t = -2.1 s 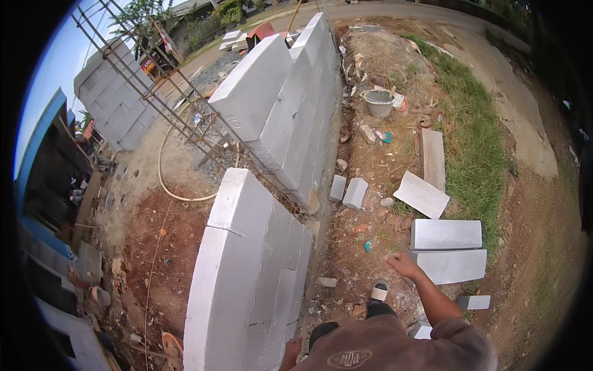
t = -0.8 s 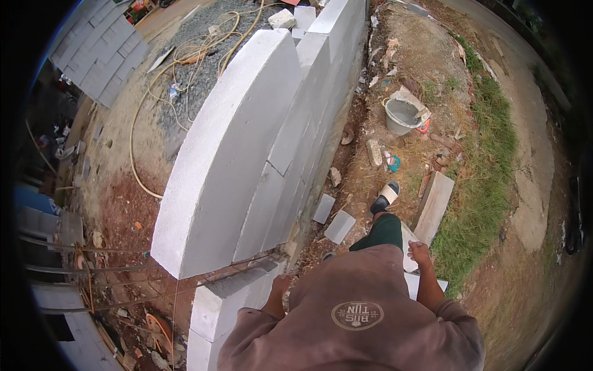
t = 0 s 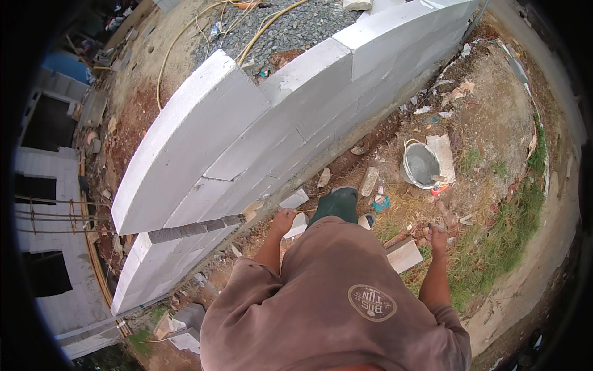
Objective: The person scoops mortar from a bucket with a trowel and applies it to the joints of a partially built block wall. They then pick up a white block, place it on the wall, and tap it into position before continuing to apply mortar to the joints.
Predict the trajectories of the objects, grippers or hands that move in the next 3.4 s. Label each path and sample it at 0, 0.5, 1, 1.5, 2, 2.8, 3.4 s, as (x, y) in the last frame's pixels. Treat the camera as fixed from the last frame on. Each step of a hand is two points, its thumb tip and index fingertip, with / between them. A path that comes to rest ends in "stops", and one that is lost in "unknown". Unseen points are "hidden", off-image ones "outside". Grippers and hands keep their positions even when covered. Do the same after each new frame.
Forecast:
mortar bucket: (421, 165) (421, 165) (421, 165) (421, 165) (421, 165) (403, 157) (362, 168)
wooden-handled trowel: hidden (437, 176) (437, 176) (437, 176) (431, 182) (411, 169) (393, 184)
left hand: (296, 212)/(293, 212) (298, 213)/(296, 218) (297, 202)/(298, 208) (357, 264)/(354, 272) (404, 180)/(393, 184) (396, 160)/(396, 163) (348, 177)/(351, 182)
right hand: (433, 225)/(430, 229) (426, 208)/(424, 210) (433, 183)/(433, 186) (457, 164)/(458, 170) (437, 189)/(442, 190) (426, 177)/(416, 172) (414, 175)/(399, 172)

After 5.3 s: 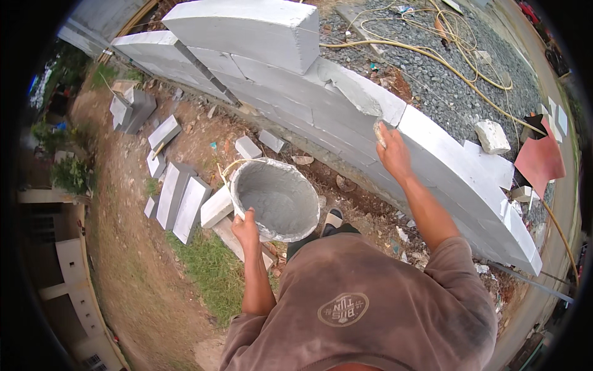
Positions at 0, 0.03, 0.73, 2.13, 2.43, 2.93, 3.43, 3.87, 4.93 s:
mortar bucket: (275, 199) (275, 200) (286, 197) (284, 199) (304, 187) (338, 184) (348, 173) (336, 179) (361, 185)
wooden-handled trowel: (373, 111) (376, 111) (350, 93) (364, 173) (354, 171) (345, 204) (413, 146) (399, 147) (374, 209)
left hand: (250, 207)/(252, 213) (250, 210)/(252, 215) (261, 207)/(262, 212) (260, 205)/(260, 210) (283, 191)/(281, 197) (322, 180)/(318, 186) (324, 171)/(324, 176) (314, 178)/(313, 183) (341, 179)/(338, 186)
right hand: (380, 144)/(381, 124) (383, 146)/(383, 125) (358, 120)/(359, 100) (365, 202)/(371, 189) (360, 196)/(366, 184) (353, 216)/(354, 214) (423, 172)/(421, 162) (405, 179)/(412, 163) (389, 221)/(385, 223)

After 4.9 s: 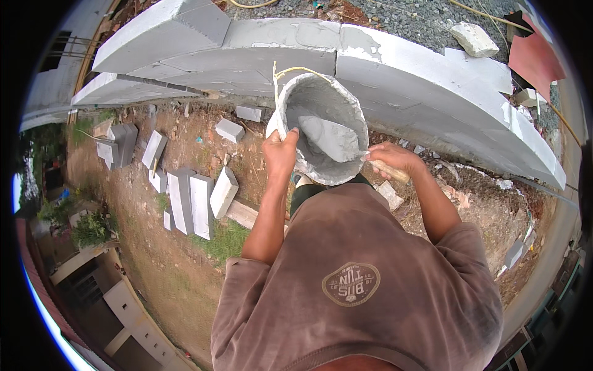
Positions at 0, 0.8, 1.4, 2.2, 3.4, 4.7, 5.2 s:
mortar bucket: (320, 128) (316, 134) (304, 139) (280, 141) (267, 145) (320, 131) (338, 129)
wooden-handled trowel: (348, 148) (411, 81) (396, 70) (424, 83) (307, 70) (342, 138) (399, 122)
left hand: (294, 130)/(295, 139) (290, 137)/(289, 143) (279, 145)/(278, 153) (257, 152)/(258, 156) (243, 153)/(243, 160) (297, 135)/(295, 143) (308, 132)/(307, 140)
right hand: (367, 157)/(366, 161) (404, 108)/(412, 95) (383, 99)/(398, 87) (409, 110)/(426, 99) (301, 104)/(314, 85) (354, 147)/(358, 142) (422, 134)/(418, 141)

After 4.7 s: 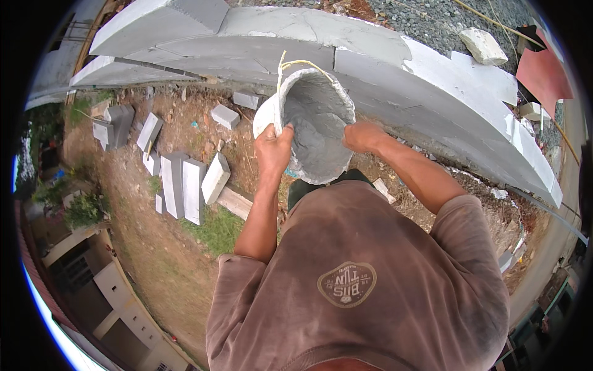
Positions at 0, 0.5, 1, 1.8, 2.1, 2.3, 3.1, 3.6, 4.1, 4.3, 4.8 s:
mortar bucket: (311, 125) (331, 124) (326, 129) (320, 133) (326, 133) (332, 130) (347, 133) (339, 136) (330, 136) stops
wooden-handled trowel: (335, 133) (396, 122) (450, 81) (453, 111) (411, 129) (389, 134) (428, 131) (449, 136) (455, 113) (451, 116) (443, 110)
left hand: (288, 128)/(285, 136) (299, 126)/(298, 133) (296, 132)/(294, 140) (290, 139)/(288, 143) (296, 134)/(294, 140) (306, 132)/(303, 141) (316, 133)/(313, 141) (309, 136)/(306, 143) (301, 141)/(300, 143) stops
right hand: (346, 143)/(351, 138) (419, 138)/(414, 143) (451, 109)/(458, 97) (441, 135)/(451, 124) (409, 155)/(416, 144) (396, 162)/(399, 154) (439, 158)/(431, 155) (437, 161)/(450, 152) (444, 144)/(456, 129) (443, 148)/(455, 138) (430, 136)/(443, 127)

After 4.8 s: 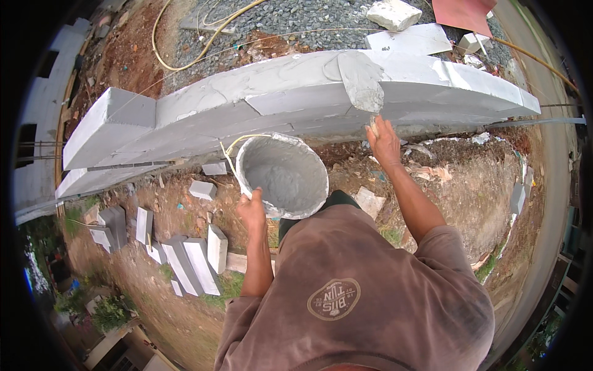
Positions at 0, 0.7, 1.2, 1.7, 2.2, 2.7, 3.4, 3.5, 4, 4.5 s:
mortar bucket: (283, 175) (275, 180) (244, 182) (206, 222) (198, 245) (199, 225) (202, 211) (202, 209) (198, 214) (203, 244)
wooden-handled trowel: (369, 99) (302, 168) (279, 182) (163, 121) (163, 142) (191, 142) (229, 217) (228, 215) (176, 136) (172, 151)
left hand: (258, 188)/(259, 195) (261, 184)/(261, 195) (223, 196)/(227, 202) (193, 241)/(193, 241) (188, 266)/(189, 267) (190, 245)/(192, 247) (186, 219)/(191, 224) (185, 222)/(189, 227) (183, 235)/(184, 234) (191, 265)/(192, 265)
right hand: (369, 130)/(378, 115) (316, 173)/(324, 168) (296, 191)/(303, 194) (157, 157)/(164, 145) (153, 173)/(161, 155) (194, 176)/(202, 161) (236, 219)/(249, 214) (233, 219)/(247, 216) (177, 168)/(181, 159) (161, 185)/(172, 166)

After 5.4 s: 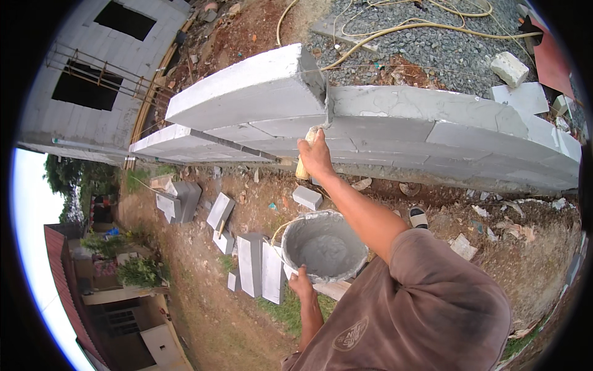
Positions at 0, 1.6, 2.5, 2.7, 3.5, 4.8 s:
mortar bucket: (324, 247) (320, 254) (323, 248) (327, 249) (348, 227) (324, 259)
wooden-handled trowel: (326, 119) (298, 131) (323, 121) (324, 146) (366, 222) (419, 97)
left hand: (303, 268)/(301, 266) (303, 271)/(302, 270) (305, 269)/(304, 269) (308, 267)/(307, 267) (333, 237)/(333, 243) (312, 274)/(313, 275)
right hand: (302, 142)/(323, 130) (265, 167)/(291, 144) (294, 145)/(316, 136) (307, 190)/(322, 167) (377, 228)/(385, 225) (437, 125)/(436, 107)

